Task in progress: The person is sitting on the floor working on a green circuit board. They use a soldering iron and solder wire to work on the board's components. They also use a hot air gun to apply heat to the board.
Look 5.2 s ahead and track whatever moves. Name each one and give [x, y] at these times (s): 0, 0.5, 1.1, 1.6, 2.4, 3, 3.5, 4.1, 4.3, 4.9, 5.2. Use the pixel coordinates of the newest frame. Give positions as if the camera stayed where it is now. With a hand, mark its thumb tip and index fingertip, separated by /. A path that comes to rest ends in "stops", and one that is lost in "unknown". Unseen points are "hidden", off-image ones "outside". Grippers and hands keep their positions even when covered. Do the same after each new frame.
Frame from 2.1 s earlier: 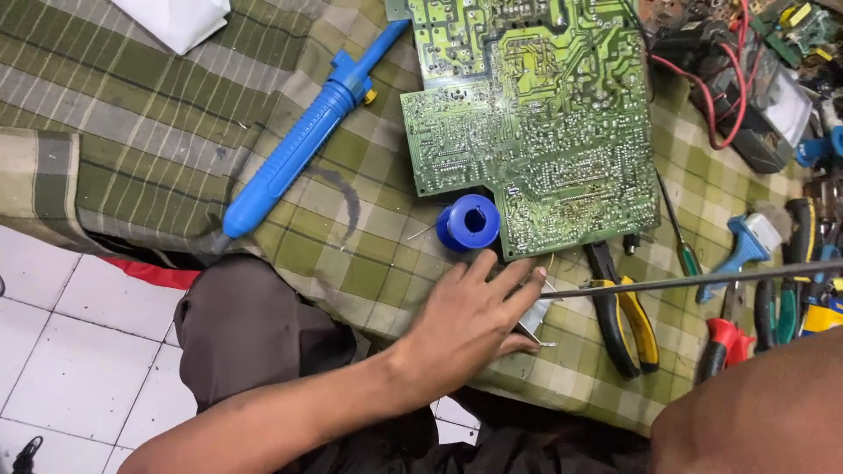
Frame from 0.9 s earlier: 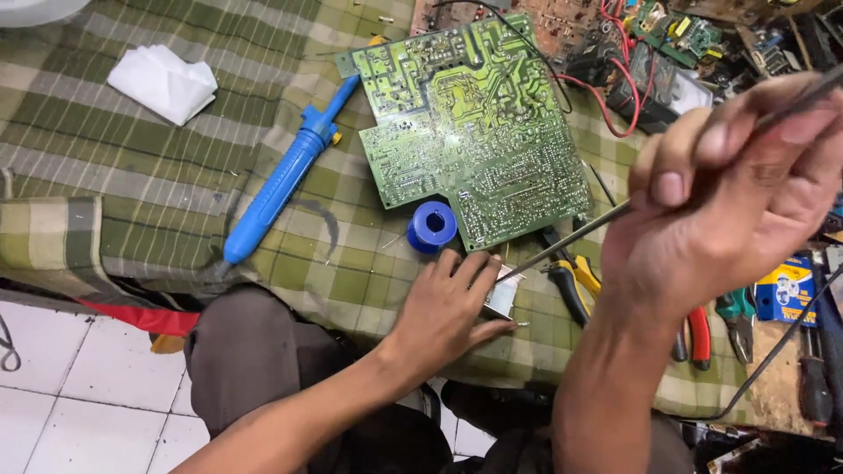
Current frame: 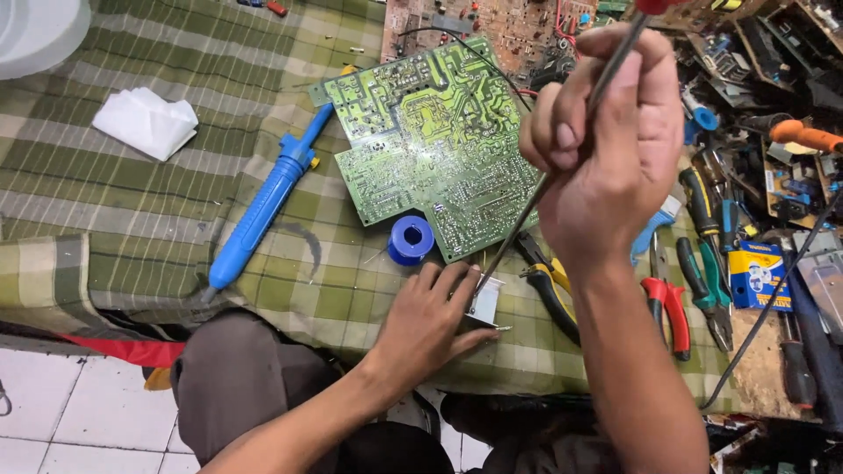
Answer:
long red-handled screwdriver: [582, 121] [609, 128] [644, 139] [753, 227] [626, 202] stops
aluminium heat sink: [483, 303] [487, 305] [489, 308] [494, 299] [542, 178] [526, 223] [520, 217] [521, 229] [514, 236] [516, 256] [508, 259]
left hand: [495, 334]/[474, 266] [501, 333]/[477, 269] [503, 336]/[480, 278] [504, 334]/[487, 286] [521, 194]/[530, 214] [528, 225]/[533, 206] [527, 228]/[522, 219] [508, 226]/[519, 235] [500, 222]/[522, 241] [530, 261]/[536, 255] [531, 269]/[521, 260]
right hand: [629, 69]/[592, 59] [626, 91]/[652, 56] [707, 84]/[694, 59] [787, 145]/[772, 142] [639, 174]/[648, 155] [536, 225]/[530, 220] [532, 231]/[540, 221] [538, 236]/[552, 218] [536, 235]/[546, 221] [534, 253]/[541, 241] [530, 254]/[536, 245]

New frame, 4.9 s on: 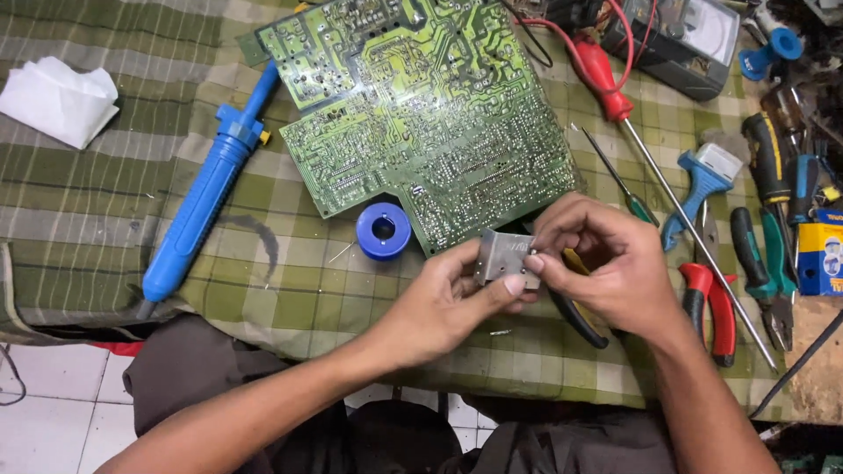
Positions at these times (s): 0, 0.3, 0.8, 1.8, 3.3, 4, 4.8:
aluminium heat sink: [508, 259] [499, 262] [549, 240] [552, 251] stops
small IC chip with white paste: [489, 274] [483, 276] [476, 278] [463, 281] [481, 301] [483, 296] [486, 292]
left hand: [518, 282]/[533, 263] [523, 286]/[513, 269] [511, 295]/[502, 246] [400, 315]/[430, 284] [431, 302]/[464, 287] [506, 315]/[512, 307] [473, 302]/[475, 272]
right hand: [529, 263]/[538, 246] [523, 264]/[531, 252] [564, 256]/[569, 236] [480, 300]/[487, 289] [500, 316]/[496, 292] [519, 310]/[511, 312] [526, 308]/[526, 284]

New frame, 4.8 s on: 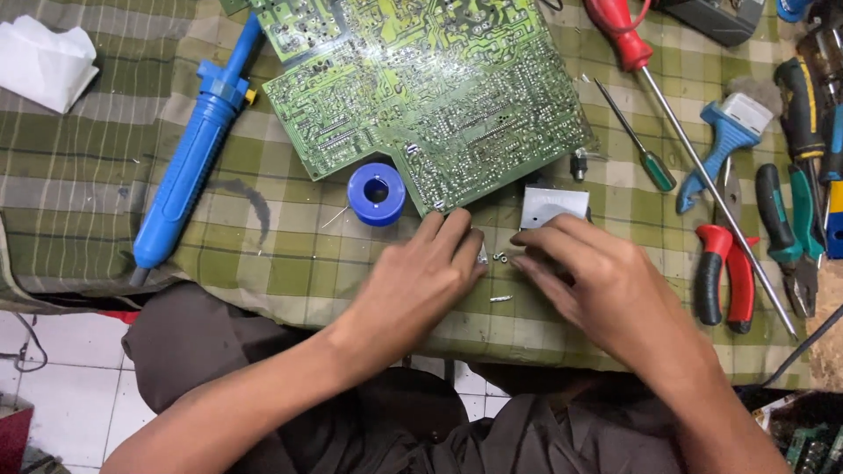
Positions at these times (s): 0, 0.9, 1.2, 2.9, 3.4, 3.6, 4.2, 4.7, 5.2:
small IC chip with white paste: [479, 253] [462, 233] [457, 247] hidden hidden hidden hidden [418, 264] [374, 225]
left hand: [465, 264]/[468, 232] [458, 255]/[446, 207] [452, 269]/[435, 222] unknown
right hand: [519, 268]/[520, 243] [516, 285]/[474, 247] [550, 289]/[483, 249] outside outside outside outside [528, 274]/[564, 214] [545, 277]/[569, 248]

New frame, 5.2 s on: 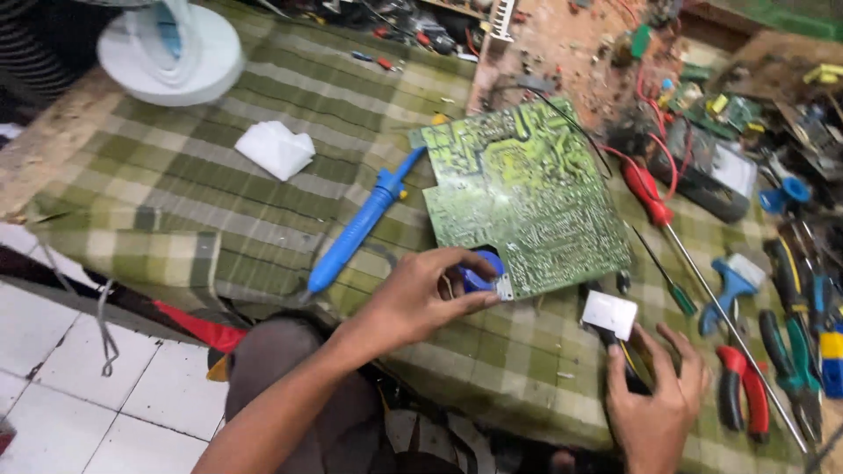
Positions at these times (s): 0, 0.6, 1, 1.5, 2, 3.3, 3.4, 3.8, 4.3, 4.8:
aluminium heat sink: [610, 313] [610, 313] [610, 313] [586, 349] [653, 376] [546, 349] [477, 275] [377, 75] [378, 85] [378, 85]
small IC chip with white paste: [503, 287] [395, 72] [394, 80] stops
left hand: [492, 300]/[491, 277] [391, 81]/[373, 88] [407, 134]/[387, 104] [470, 317]/[439, 271] [460, 302]/[436, 271] [558, 399]/[557, 325] [519, 328]/[498, 247] [408, 96]/[376, 92] [453, 167]/[430, 120] [469, 244]/[430, 208]
right hand: [616, 348]/[635, 328] [619, 350]/[643, 335] [620, 349]/[643, 334] [618, 375]/[645, 360] [681, 401]/[689, 408] [555, 418]/[581, 388] [572, 397]/[597, 370] [571, 368]/[579, 357] [573, 366]/[583, 355] [588, 384]/[591, 371]

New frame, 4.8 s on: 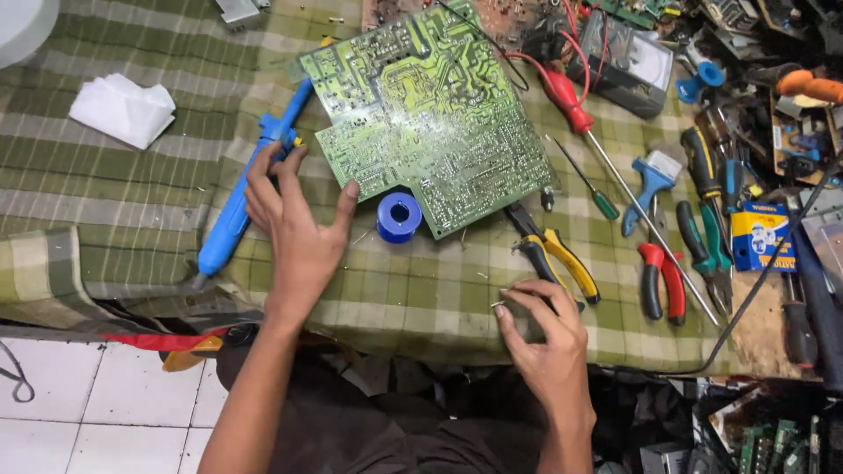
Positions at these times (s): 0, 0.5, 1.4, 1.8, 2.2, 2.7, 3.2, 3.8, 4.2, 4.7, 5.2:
large green circuit board: [427, 118] [427, 118] [427, 118] [422, 128] [522, 51] [528, 132] [543, 238] [533, 266] [533, 258] [524, 272] [507, 245]
blue solder wire spool: [398, 217] [398, 217] [398, 217] [398, 217] [398, 217] [398, 217] [398, 217] [398, 217] [398, 217] [337, 141] [335, 137]
small silver metal pin: [498, 304] [481, 263] [482, 264] [482, 264] [482, 264] [482, 264] hidden hidden hidden hidden hidden
left hand: [353, 184]/[305, 149] [348, 184]/[308, 153] [371, 199]/[314, 151] [369, 202]/[321, 146] [396, 134]/[358, 54] [461, 202]/[351, 106] [506, 309]/[388, 180] [509, 407]/[395, 262] [420, 278]/[365, 200] [347, 156]/[332, 111] [366, 151]/[329, 101]
right hand: [503, 307]/[506, 293] [494, 280]/[500, 263] [532, 158]/[559, 133] [502, 97]/[513, 98] [616, 97]/[629, 90] [642, 184]/[672, 139] [613, 297]/[653, 261] [603, 328]/[612, 316] [621, 302]/[637, 301] [612, 338]/[645, 311] [542, 403]/[553, 405]

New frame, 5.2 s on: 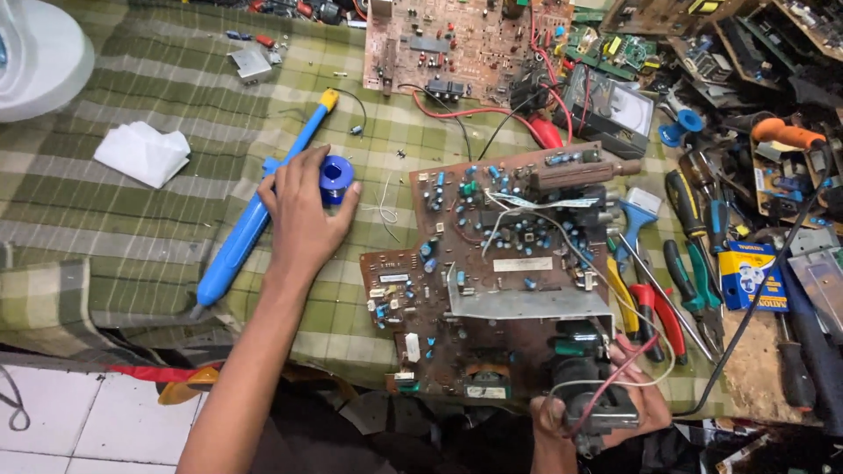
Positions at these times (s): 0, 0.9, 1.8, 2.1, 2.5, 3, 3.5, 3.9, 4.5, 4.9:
large green circuit board: [501, 279] [513, 278] [491, 291] [487, 286] [481, 289] [489, 284] [556, 263] [505, 284] [470, 250] [464, 236]
left hand: [359, 191]/[327, 146] [360, 188]/[345, 157] [352, 191]/[339, 159] [351, 197]/[336, 163] [348, 197]/[329, 165] [330, 208]/[321, 185] [443, 377]/[460, 342] [455, 391]/[445, 349] [424, 370]/[405, 343] [423, 349]/[405, 325]
right hand: [537, 442]/[548, 444] [571, 379]/[604, 352] [562, 337]/[590, 327] [556, 334]/[590, 318] [550, 330]/[598, 316] [597, 295]/[652, 285] [618, 143]/[695, 141] [463, 153]/[488, 143] [389, 186]/[338, 151] [461, 319]/[477, 245]

